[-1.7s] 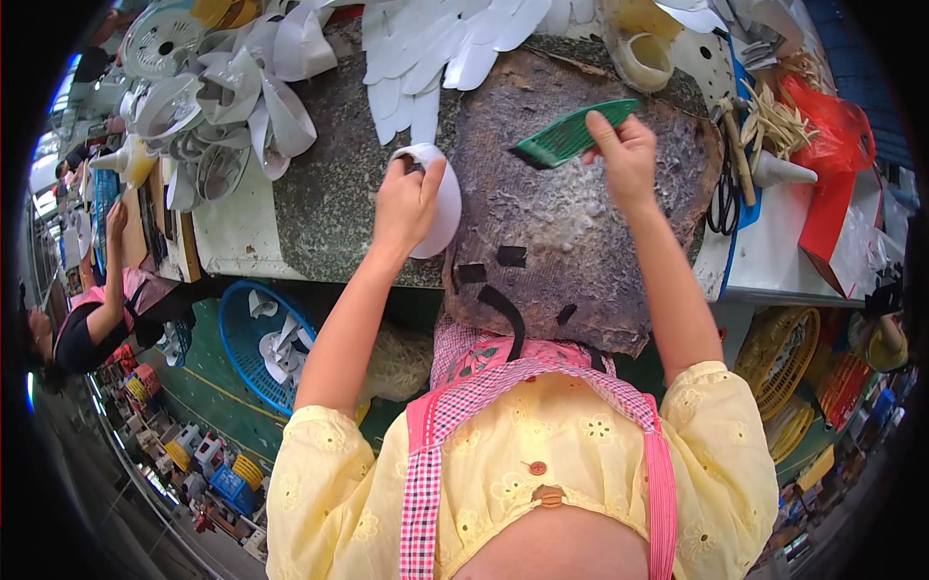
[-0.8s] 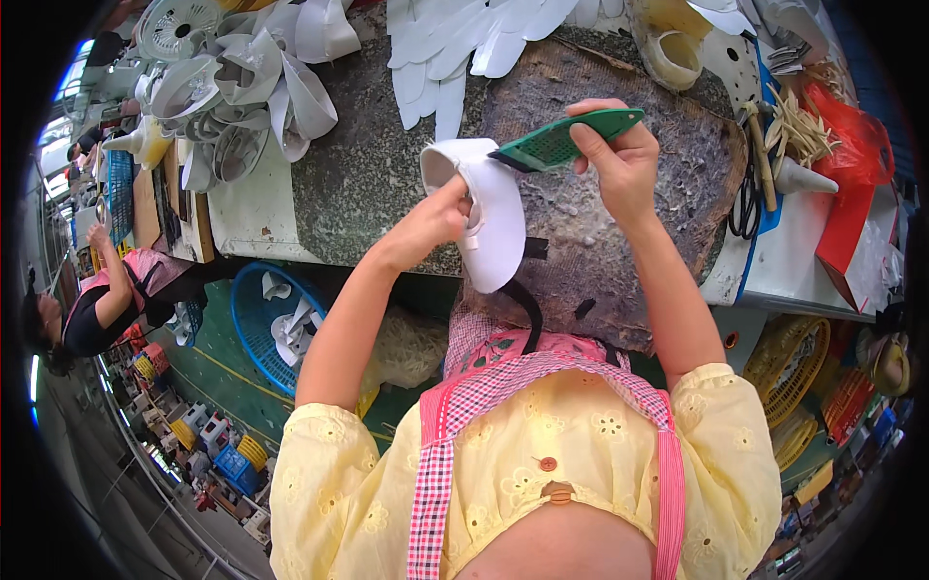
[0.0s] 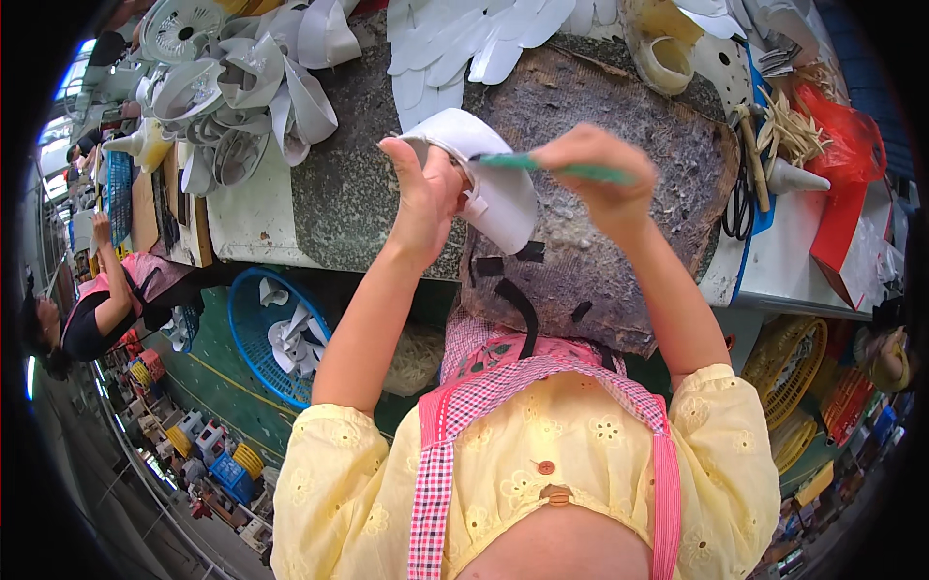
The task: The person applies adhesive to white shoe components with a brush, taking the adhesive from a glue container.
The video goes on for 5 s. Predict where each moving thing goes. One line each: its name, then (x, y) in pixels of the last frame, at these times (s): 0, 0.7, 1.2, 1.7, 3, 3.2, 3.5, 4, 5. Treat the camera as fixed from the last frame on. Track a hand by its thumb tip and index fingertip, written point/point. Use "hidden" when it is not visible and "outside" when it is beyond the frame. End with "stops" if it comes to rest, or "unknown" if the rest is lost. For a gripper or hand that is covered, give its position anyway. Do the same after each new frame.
green glue brush: (552, 167) (699, 79) (729, 97) (606, 133) (491, 196) (476, 228) (473, 238) (471, 232) (521, 202)
white shoe upper: (476, 174) (465, 173) (464, 175) (421, 134) (433, 221) (444, 240) (438, 227) (437, 228) (487, 175)
left hand: (376, 143)/(467, 133) (464, 167)/(442, 173) (475, 229)/(464, 178) (378, 154)/(389, 121) (442, 263)/(430, 217) (433, 293)/(421, 244) (453, 271)/(415, 215) (433, 266)/(418, 262) (455, 218)/(449, 202)
right hand: (559, 184)/(557, 166) (717, 75)/(719, 68) (734, 91)/(737, 94) (633, 121)/(621, 112) (484, 214)/(473, 204) (478, 232)/(465, 224) (480, 238)/(466, 233) (476, 232)/(463, 224) (529, 201)/(513, 194)

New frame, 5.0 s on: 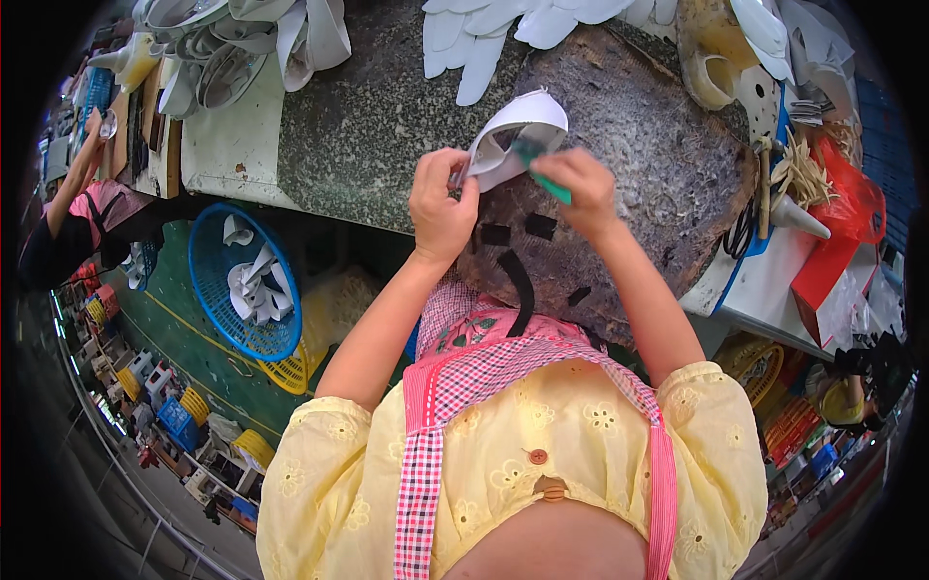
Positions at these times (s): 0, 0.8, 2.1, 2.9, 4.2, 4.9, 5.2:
green glue brush: (543, 174) (491, 181) (478, 121) (740, 99) (573, 154) (539, 175) (522, 168)
white shoe upper: (515, 138) (485, 136) (465, 139) (473, 158) (524, 126) (520, 137) (518, 137)
left hand: (468, 176)/(468, 158) (441, 156)/(434, 147) (438, 164)/(434, 145) (502, 117)/(512, 111) (472, 144)/(465, 138) (473, 164)/(464, 156) (470, 167)/(461, 159)
right hand: (550, 175)/(537, 164) (500, 182)/(490, 169) (467, 130)/(470, 119) (745, 100)/(754, 98) (577, 159)/(575, 147) (543, 173)/(539, 161) (524, 173)/(526, 161)

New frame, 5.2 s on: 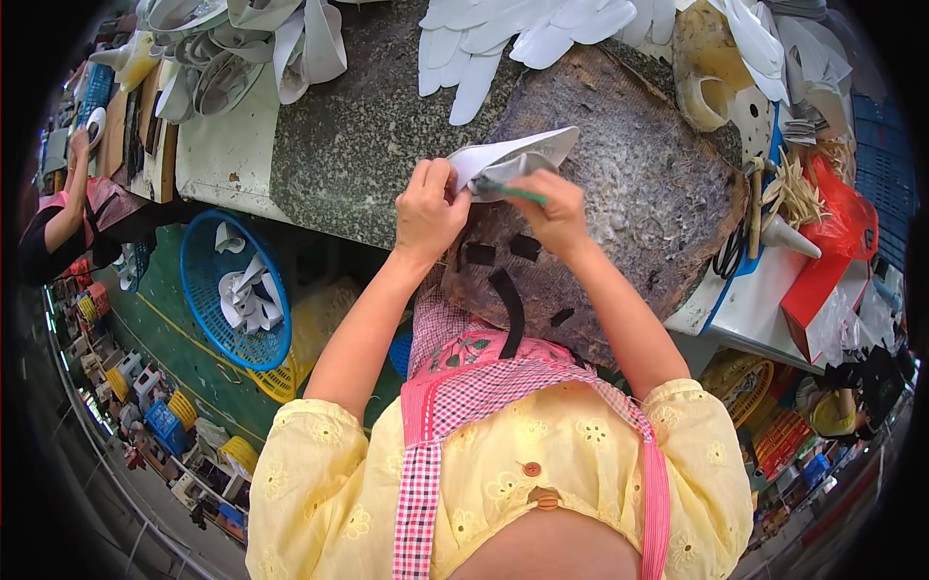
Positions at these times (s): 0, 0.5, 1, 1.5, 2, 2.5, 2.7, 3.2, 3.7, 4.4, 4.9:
green glue brush: (512, 191) (479, 195) (500, 193) (544, 184) (559, 175) (578, 151) (624, 152) (611, 154) (672, 169) (697, 223) (665, 172)
white shoe upper: (509, 159) (509, 156) (501, 160) (531, 144) (541, 148) (545, 147) (541, 146) (536, 148) (536, 154) (229, 183) (195, 289)
left hand: (461, 188)/(453, 181) (451, 185)/(440, 184) (449, 187)/(438, 186) (497, 157)/(490, 147) (502, 154)/(495, 146) (506, 153)/(497, 145) (501, 148)/(495, 135) (493, 160)/(484, 150) (486, 163)/(475, 159) (236, 229)/(240, 237) (196, 310)/(208, 324)
right hand: (514, 195)/(517, 184) (495, 191)/(486, 184) (509, 196)/(494, 190) (537, 190)/(536, 180) (557, 173)/(561, 165) (593, 146)/(596, 141) (619, 140)/(621, 145) (614, 144)/(614, 148) (664, 162)/(665, 159) (698, 204)/(690, 204) (680, 157)/(671, 154)

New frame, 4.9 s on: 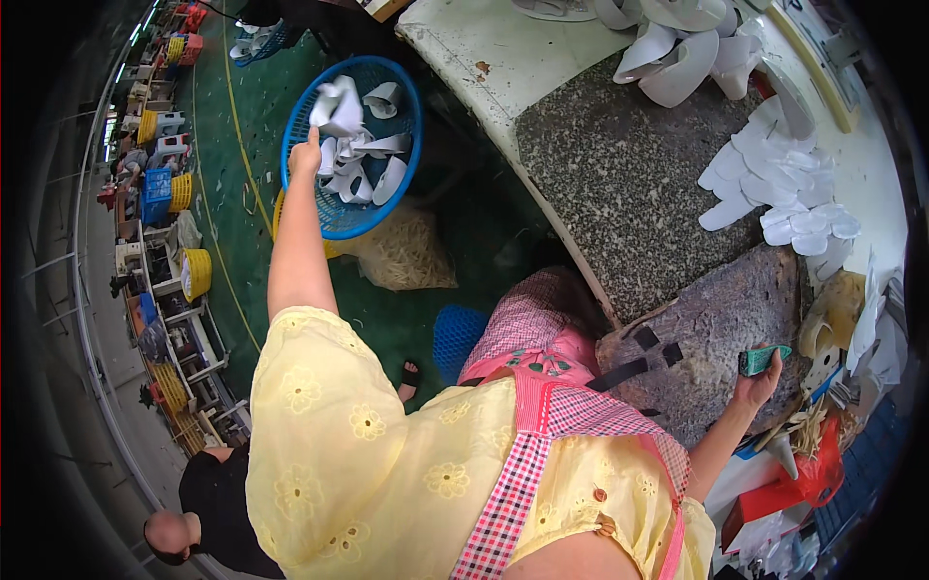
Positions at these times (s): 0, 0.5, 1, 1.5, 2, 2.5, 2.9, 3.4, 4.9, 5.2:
green glue brush: (762, 358) (753, 380) (737, 396) (821, 352) (803, 385) (752, 323) (735, 308) (742, 343) (822, 385) (804, 384)
white shoe upper: (681, 70) (681, 70) (702, 74) (698, 218) (683, 215) (697, 264) (695, 261) (728, 264) (662, 266) (652, 268)
left hand: (322, 125)/(316, 147) (463, 29)/(437, 3) (693, 113)/(680, 80) (640, 250)/(688, 219) (688, 247)/(676, 226) (686, 299)/(690, 266) (718, 271)/(691, 271) (725, 192)/(729, 254) (687, 247)/(664, 242) (617, 262)/(639, 253)
right hand: (778, 358)/(774, 351) (769, 379)/(766, 373) (754, 395)/(755, 393) (827, 349)/(827, 358) (811, 391)/(808, 391) (757, 323)/(757, 317) (737, 309)/(740, 303) (748, 340)/(755, 335) (824, 384)/(821, 383) (810, 391)/(809, 388)

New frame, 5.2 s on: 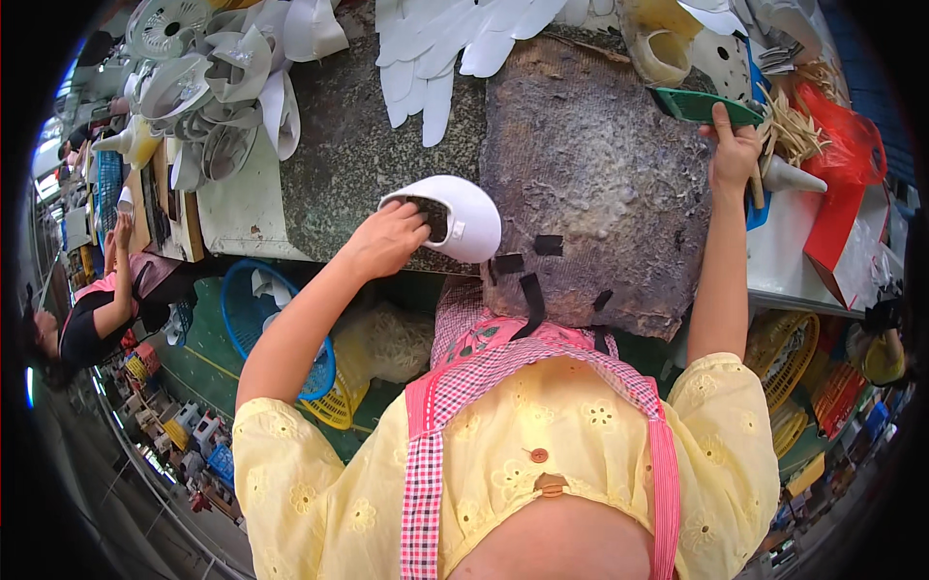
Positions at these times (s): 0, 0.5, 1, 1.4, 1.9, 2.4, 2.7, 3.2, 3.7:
green glue brush: (705, 107) (569, 175) (547, 160) (547, 193) (694, 55) (642, 120) (601, 122) (582, 108) (573, 98)
white shoe upper: (449, 217) (499, 181) (464, 152) (441, 161) (422, 179) (471, 180) (463, 155) (488, 162) (458, 161)
left hand: (417, 250)/(426, 223) (490, 225)/(502, 168) (336, 163)/(462, 134) (323, 165)/(430, 130) (472, 187)/(459, 181) (485, 184)/(479, 143) (485, 198)/(482, 152) (503, 232)/(482, 159) (343, 193)/(446, 132)
right hand: (718, 104)/(717, 102) (591, 163)/(587, 155) (573, 155)/(567, 146) (551, 194)/(547, 184) (695, 49)/(702, 51) (673, 108)/(664, 108) (602, 116)/(593, 120) (591, 92)/(586, 95) (581, 95)/(577, 81)

